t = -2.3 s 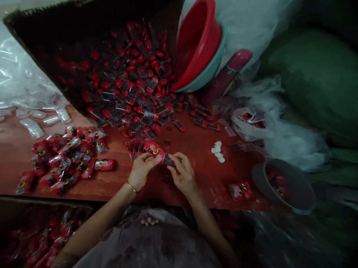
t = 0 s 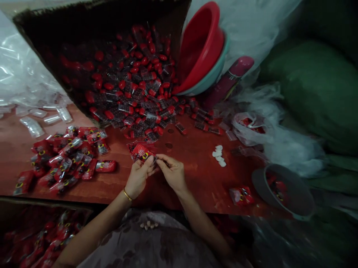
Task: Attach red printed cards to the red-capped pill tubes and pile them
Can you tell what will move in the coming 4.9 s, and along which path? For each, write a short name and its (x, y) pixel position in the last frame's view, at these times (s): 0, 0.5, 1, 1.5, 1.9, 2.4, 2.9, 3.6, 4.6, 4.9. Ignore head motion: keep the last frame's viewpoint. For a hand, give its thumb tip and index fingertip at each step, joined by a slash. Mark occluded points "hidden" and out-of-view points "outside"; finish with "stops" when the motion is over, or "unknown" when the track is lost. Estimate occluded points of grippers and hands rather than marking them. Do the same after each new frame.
red-capped pill tube: (148, 157) (123, 153) (98, 150) stops
red printed card: (143, 153) (118, 152) (95, 151) stops
red-capped pill tube: (181, 128) (178, 127) (173, 151) (170, 149) (170, 149) (170, 149) (170, 149) (170, 149) (173, 154) (167, 172)
red printed card: hidden hidden hidden hidden (144, 149) (145, 145) (154, 143) (156, 142) (148, 153) (154, 155)
left hand: (155, 158)/(154, 158) (86, 142)/(102, 139) (151, 156)/(153, 153) (146, 151)/(141, 141) (144, 153)/(142, 147) (144, 146)/(143, 151) (141, 147)/(137, 139) (145, 144)/(144, 137) (148, 147)/(148, 151) (154, 150)/(153, 155)
right hand: (157, 161)/(154, 157) (177, 132)/(177, 125) (169, 160)/(169, 151) (149, 159)/(148, 149) (148, 154)/(144, 149) (147, 151)/(150, 144) (155, 142)/(157, 151) (158, 143)/(159, 153) (176, 160)/(172, 156) (174, 170)/(168, 171)

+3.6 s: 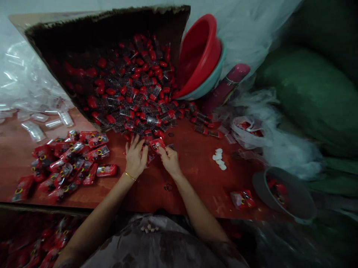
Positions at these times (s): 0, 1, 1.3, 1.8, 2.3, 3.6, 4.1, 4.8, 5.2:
red-capped pill tube: (171, 149) (175, 158) (170, 176) (169, 173) (169, 166) (157, 166) (161, 165) (155, 168) (151, 166)
red printed card: (157, 145) (150, 157) (156, 158) (156, 159) (158, 154) (149, 154) (153, 153) (147, 161) (142, 160)
left hand: (147, 148)/(146, 141) (150, 151)/(149, 155) (157, 154)/(155, 159) (161, 160)/(157, 162) (162, 162)/(154, 158) (156, 158)/(160, 161) (156, 159)/(158, 168) (161, 165)/(163, 164) (153, 162)/(160, 161)
right hand: (159, 147)/(161, 156) (178, 163)/(174, 160) (176, 174)/(170, 175) (175, 172)/(169, 174) (175, 168)/(169, 170) (163, 170)/(157, 171) (167, 169)/(162, 171) (161, 171)/(155, 175) (157, 174)/(152, 176)

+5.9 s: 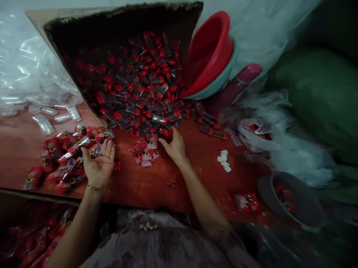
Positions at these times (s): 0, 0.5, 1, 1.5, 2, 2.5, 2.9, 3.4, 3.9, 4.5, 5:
red-capped pill tube: (129, 159) (113, 156) stops
red printed card: (125, 156) (110, 156) stops
red-capped pill tube: (166, 133) (179, 157) (180, 157) (180, 157) (179, 158) (180, 175) (176, 176) (178, 177) (176, 178) (176, 179) (180, 173)
red printed card: hidden (148, 152) (155, 147) (158, 154) (160, 153) (168, 156) (172, 159) (166, 156) (166, 158) stops
left hand: (87, 148)/(106, 142) (151, 155)/(152, 150) (156, 150)/(157, 146) (162, 155)/(159, 154) (160, 148)/(154, 154) (167, 155)/(165, 155) (173, 158)/(171, 157) (167, 155)/(165, 156) (169, 160)/(165, 163) (168, 159)/(163, 167) (167, 158)/(164, 164)
right hand: (160, 139)/(167, 130) (181, 156)/(182, 151) (160, 152)/(157, 151) (165, 154)/(162, 161) (175, 160)/(181, 151) (184, 176)/(179, 178) (178, 176)/(174, 177) (183, 179)/(177, 179) (180, 180)/(174, 180) (181, 180)/(175, 181) (179, 175)/(176, 176)

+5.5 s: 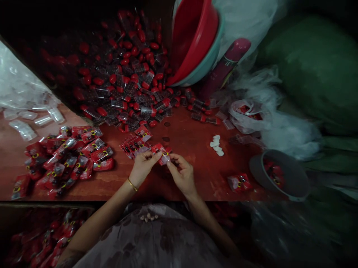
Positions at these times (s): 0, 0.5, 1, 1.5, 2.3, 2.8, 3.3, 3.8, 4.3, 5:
red-capped pill tube: (172, 160) (171, 158) (171, 155) (176, 171) (168, 165) (165, 162) (168, 156) (168, 158) (168, 155) (165, 154)
red printed card: (161, 154) (163, 156) (154, 152) (156, 153) (153, 153) (154, 150) (158, 146) (168, 157) (162, 147) (158, 144)
left hand: (163, 153)/(162, 160) (160, 154)/(157, 159) (150, 148)/(145, 153) (152, 149)/(150, 153) (161, 158)/(156, 154) (162, 158)/(162, 155) (166, 157)/(167, 159) (168, 166)/(169, 167) (168, 159)/(168, 159) (165, 153)/(167, 152)
right hand: (168, 162)/(167, 157) (168, 161)/(166, 157) (168, 158)/(173, 151) (174, 177)/(172, 165) (164, 169)/(164, 158) (161, 166)/(163, 158) unknown

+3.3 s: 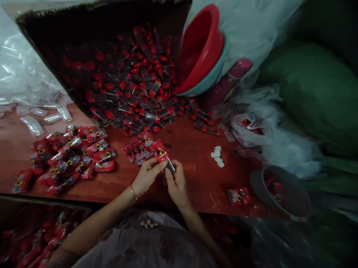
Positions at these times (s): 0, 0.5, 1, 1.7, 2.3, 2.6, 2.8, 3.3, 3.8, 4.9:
red-capped pill tube: (168, 162) (169, 164) (168, 161) (165, 160) (108, 156) (58, 153) (23, 151) stops
red printed card: (159, 151) (168, 163) (164, 153) (160, 150) (97, 151) (51, 152) (23, 153) stops
red-capped pill tube: hidden hidden hidden hidden hidden hidden (177, 133) (168, 148) (166, 150) (173, 156)
red printed card: hidden hidden hidden hidden hidden hidden hidden hidden (141, 140) (147, 152)
red-capped pill tube: (215, 132) (215, 132) (215, 132) (215, 132) (215, 132) (207, 130) (200, 138) (193, 149) stops
left hand: (168, 163)/(168, 165) (169, 173)/(169, 173) (169, 166)/(169, 165) (167, 159)/(168, 159) unknown

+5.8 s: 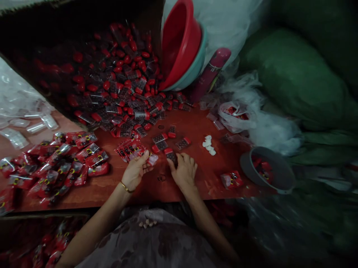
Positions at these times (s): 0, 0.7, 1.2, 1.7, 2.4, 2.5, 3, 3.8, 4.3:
red-capped pill tube: (171, 156) (169, 172) (167, 171) (166, 169) (162, 161) (160, 160) (149, 161) hidden hidden
red printed card: (149, 156) (152, 158) (150, 158) (150, 160) (151, 155) (150, 153) (140, 154) hidden hidden
red-capped pill tube: (160, 139) (160, 139) (160, 139) (160, 139) (160, 139) (160, 139) (160, 139) (165, 159) (165, 158)
left hand: (150, 151)/(149, 157) (156, 156)/(154, 160) (153, 154)/(152, 159) (154, 155)/(152, 161) (161, 161)/(158, 163) (159, 158)/(157, 162) (153, 157)/(155, 160) (137, 150)/(134, 142) (140, 151)/(142, 145)
right hand: (171, 160)/(176, 155) (171, 173)/(171, 172) (170, 171)/(170, 172) (168, 170)/(169, 169) (165, 165)/(163, 165) (162, 165)/(161, 165) (156, 167)/(154, 164) (164, 160)/(165, 152) (157, 158)/(158, 150)

